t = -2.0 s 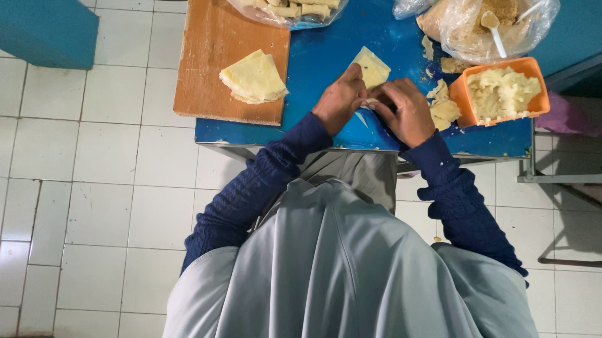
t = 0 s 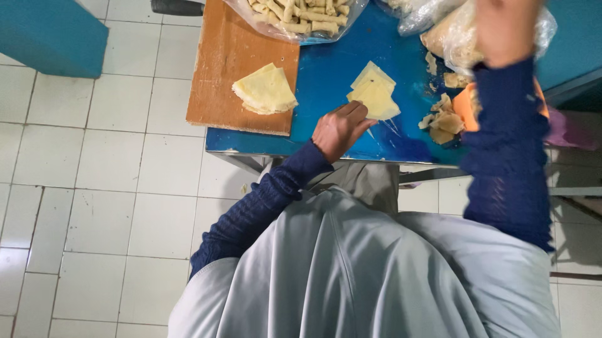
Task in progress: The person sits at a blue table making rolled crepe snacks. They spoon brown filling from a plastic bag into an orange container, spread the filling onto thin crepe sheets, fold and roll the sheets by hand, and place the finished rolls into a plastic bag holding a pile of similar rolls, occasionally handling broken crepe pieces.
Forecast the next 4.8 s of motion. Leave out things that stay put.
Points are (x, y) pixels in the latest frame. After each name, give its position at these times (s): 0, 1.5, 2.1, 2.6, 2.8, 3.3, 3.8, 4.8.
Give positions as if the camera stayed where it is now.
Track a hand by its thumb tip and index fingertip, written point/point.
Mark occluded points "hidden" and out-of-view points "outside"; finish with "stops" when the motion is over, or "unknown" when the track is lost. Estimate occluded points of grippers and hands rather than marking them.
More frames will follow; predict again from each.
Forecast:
white plastic spoon: hidden (410, 95) (381, 106) (457, 83) (511, 36) (498, 46) stops
left hand: (375, 124)/(363, 119) (353, 111)/(345, 102) (353, 103)/(350, 100) (363, 107)/(359, 98) (365, 117)/(364, 99) (362, 110)/(365, 98) (362, 111)/(366, 101) (370, 108)/(366, 101)

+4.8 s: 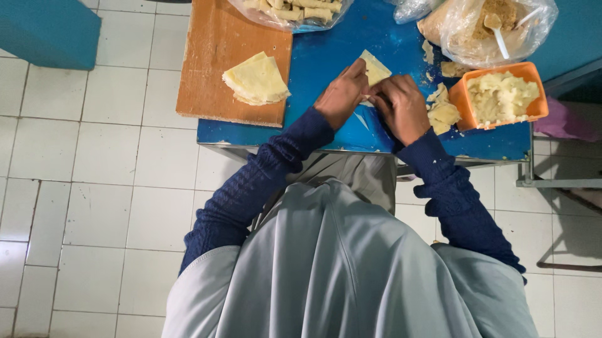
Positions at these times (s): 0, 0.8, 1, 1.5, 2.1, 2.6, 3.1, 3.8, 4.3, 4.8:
white plastic spoon: (498, 34) (498, 34) (498, 34) (498, 34) (498, 33) (499, 32) (489, 41) (426, 62) (380, 88) (418, 76)
thin crepe sheet: (368, 96) (370, 79) (364, 68) (373, 69) hidden hidden hidden hidden hidden hidden
left hand: (367, 99)/(362, 92) (358, 106)/(366, 90) (361, 115)/(367, 96) (365, 117)/(368, 96) (366, 118)/(371, 96) (361, 116)/(368, 99) (354, 96)/(343, 82) (352, 94)/(345, 80) (349, 91)/(343, 83) (352, 87)/(353, 85)
right hand: (371, 97)/(374, 92) (380, 84)/(371, 60) (385, 67)/(370, 42) (383, 70)/(377, 67) outside (513, 43)/(510, 40) (511, 48)/(504, 42) (456, 79)/(449, 68) (406, 94)/(398, 89) (443, 95)/(439, 90)

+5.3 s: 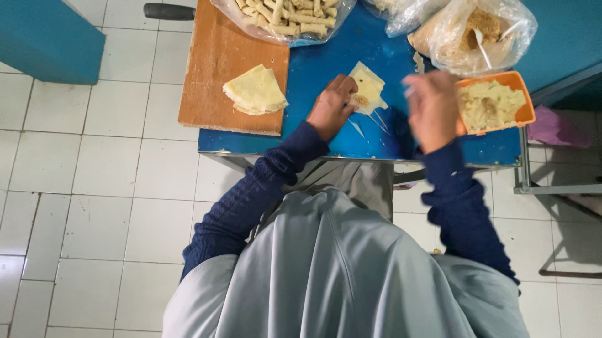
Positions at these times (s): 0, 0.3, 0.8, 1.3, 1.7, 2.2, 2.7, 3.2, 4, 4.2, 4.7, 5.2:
thin crepe sheet: (367, 94) (366, 95) (360, 104) (361, 94) (358, 99) (360, 94) (361, 81) (358, 77) hidden hidden hidden hidden
thin crepe sheet: hidden hidden hidden hidden hidden hidden (363, 87) (363, 87) (363, 87) (363, 87) (363, 87) (388, 90)
left hand: (356, 108)/(354, 93) (355, 114)/(355, 94) (356, 116)/(358, 97) (356, 91)/(359, 87) (360, 101)/(356, 94) (360, 85)/(357, 85) (352, 110)/(360, 97) (353, 112)/(361, 96) (354, 111)/(361, 95) (352, 100)/(349, 82) (345, 84)/(342, 78) (382, 88)/(377, 82)
right hand: (415, 92)/(408, 82) (384, 103)/(389, 99) (373, 110)/(372, 100) (371, 93)/(373, 89) (365, 101)/(369, 95) (370, 93)/(370, 88) (378, 87)/(367, 71) (366, 80)/(362, 74) outside (516, 37)/(507, 37) (511, 55)/(504, 51) (506, 60)/(498, 51)

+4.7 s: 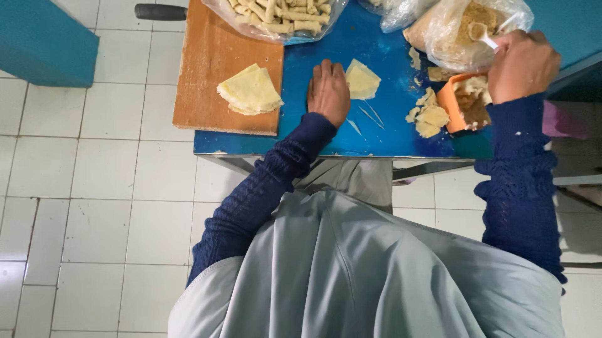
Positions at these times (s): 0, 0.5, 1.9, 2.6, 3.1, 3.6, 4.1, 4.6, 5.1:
white plastic spoon: (485, 38) (476, 42) (386, 109) (474, 45) stops
thin crepe sheet: (362, 80) (384, 86) (353, 110) (353, 110) (354, 111) (355, 112) (352, 114) (351, 114) (352, 104)
left hand: (341, 81)/(338, 75) (379, 84)/(374, 78) (335, 120)/(339, 94) (334, 122)/(338, 95) (345, 115)/(347, 90) (352, 120)/(349, 114) (347, 112)/(346, 111) (349, 111)/(346, 107) (340, 127)/(343, 111)
right hand: (508, 47)/(501, 43) (503, 52)/(495, 43) (418, 121)/(413, 115) (378, 119)/(382, 110) (371, 117)/(365, 111) (363, 110)/(366, 109) (358, 118)/(357, 112) (356, 113)/(358, 108) (364, 116)/(350, 95)

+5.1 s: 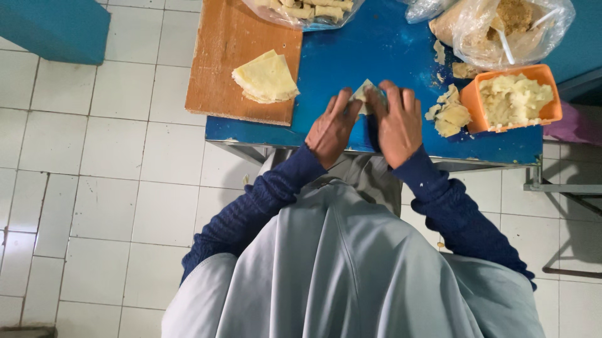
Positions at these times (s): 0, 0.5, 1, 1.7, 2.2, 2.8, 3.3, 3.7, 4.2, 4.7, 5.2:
white plastic spoon: (503, 42) (503, 42) (506, 37) (510, 32) (503, 40) (390, 104) (372, 115) (424, 96) (503, 45) stops
left hand: (353, 120)/(358, 104) (361, 131)/(367, 110) (361, 126)/(364, 111) (369, 96)/(362, 96) (351, 106)/(352, 101) (339, 113)/(340, 89) (347, 110)/(344, 90) (350, 111)/(350, 96) (353, 117)/(354, 105) (356, 122)/(357, 106) (356, 125)/(357, 109)
right hand: (379, 110)/(367, 88) (371, 92)/(360, 70) outside (532, 53)/(524, 49) (529, 60)/(523, 53) (418, 115)/(413, 108) (409, 125)/(396, 116) (451, 118)/(449, 110) (439, 89)/(431, 81) (385, 118)/(390, 116) (381, 117)/(387, 114)

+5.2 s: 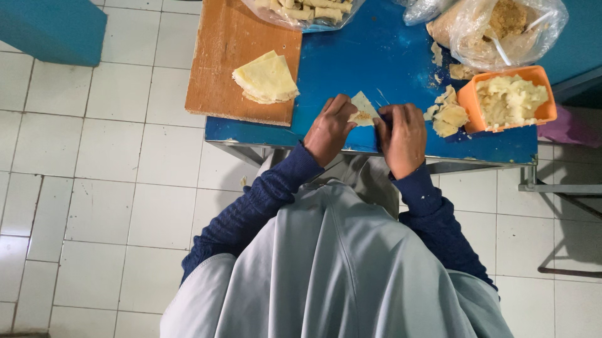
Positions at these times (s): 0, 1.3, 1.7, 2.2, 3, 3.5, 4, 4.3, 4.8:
thin crepe sheet: (362, 111) (359, 113) (360, 109) (358, 112) (358, 107) (361, 98) (356, 45) hidden hidden
small bunch of crepe sheets: (265, 78) (265, 78) (265, 78) (265, 78) (265, 78) (265, 78) (265, 78) (266, 76) (277, 62)
left hand: (354, 126)/(355, 110) (357, 132)/(357, 111) (353, 115)/(354, 113) (356, 122)/(353, 112) (355, 113)/(354, 102) (353, 100)/(355, 93) (254, 79)/(243, 61) (244, 77)/(247, 62) (272, 87)/(267, 72)
right hand: (379, 118)/(385, 115) (373, 123)/(368, 113) (369, 109)/(371, 108) (364, 116)/(364, 110) (367, 113)/(366, 106) (376, 114)/(364, 93) (368, 50)/(370, 44) (288, 67)/(293, 50) (293, 61)/(293, 63)

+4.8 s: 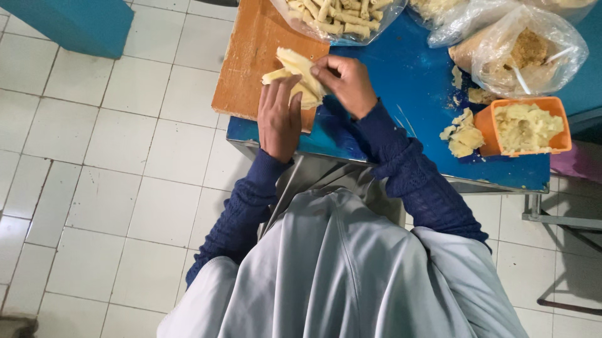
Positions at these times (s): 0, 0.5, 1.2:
small bunch of crepe sheets: (301, 71) (352, 83) (363, 109)
left hand: (293, 95)/(291, 79) (346, 94)/(347, 91) (355, 109)/(359, 103)
right hand: (314, 72)/(313, 74) (364, 103)/(368, 100) (430, 71)/(428, 70)

